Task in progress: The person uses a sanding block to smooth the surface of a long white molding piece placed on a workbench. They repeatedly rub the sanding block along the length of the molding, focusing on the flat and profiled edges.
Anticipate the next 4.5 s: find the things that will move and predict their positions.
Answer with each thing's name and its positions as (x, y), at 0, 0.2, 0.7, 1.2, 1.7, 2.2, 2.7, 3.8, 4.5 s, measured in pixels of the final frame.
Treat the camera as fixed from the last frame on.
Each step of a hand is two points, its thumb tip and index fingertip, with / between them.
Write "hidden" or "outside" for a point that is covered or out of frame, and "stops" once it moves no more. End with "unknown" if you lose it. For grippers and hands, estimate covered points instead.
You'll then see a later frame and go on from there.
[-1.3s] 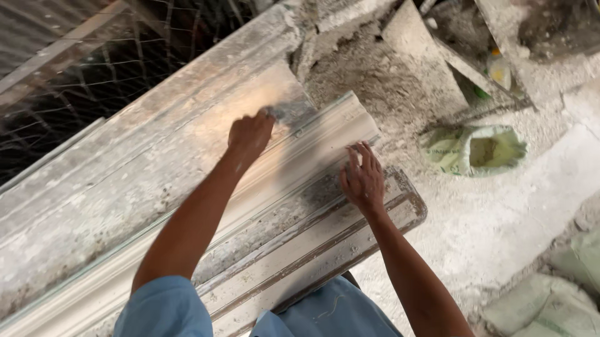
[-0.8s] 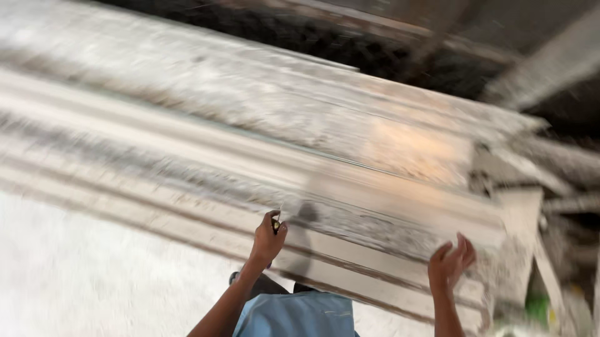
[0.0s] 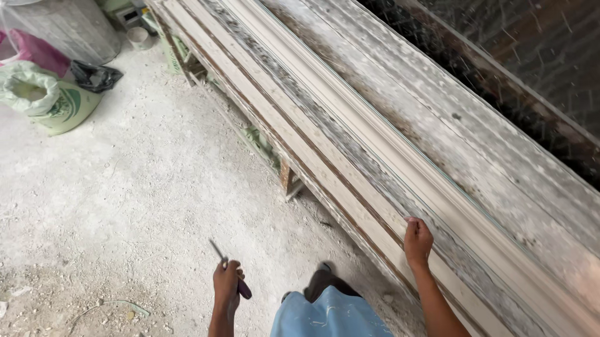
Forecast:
purple-handled putty knife: (230, 269) (233, 259) (224, 152) (238, 38) (244, 27) (232, 18) (235, 26) (219, 12) (243, 26)
left hand: (235, 261)/(232, 257) (234, 250)/(238, 254) (232, 152)/(223, 151) (245, 51)/(235, 39) (252, 37)/(243, 38) (242, 26)/(231, 22) (241, 33)/(233, 32) (214, 13)/(215, 24) (228, 22)/(237, 28)
right hand: (411, 219)/(405, 219) (385, 188)/(388, 181) (327, 99)/(322, 102) (309, 84)/(330, 78) (308, 82)/(330, 79) (308, 85)/(329, 81) (308, 85)/(329, 81) (305, 79)/(323, 78) (283, 127)/(310, 141)

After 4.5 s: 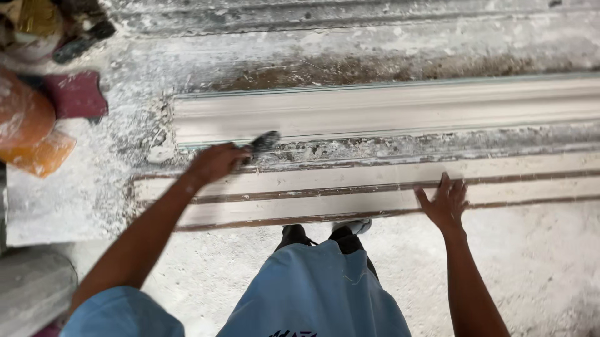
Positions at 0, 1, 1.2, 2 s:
purple-handled putty knife: (254, 148) (293, 147) (357, 142) (440, 137)
left hand: (239, 165)/(250, 156) (281, 158)/(289, 152) (350, 156)/(351, 154) (430, 146)/(431, 144)

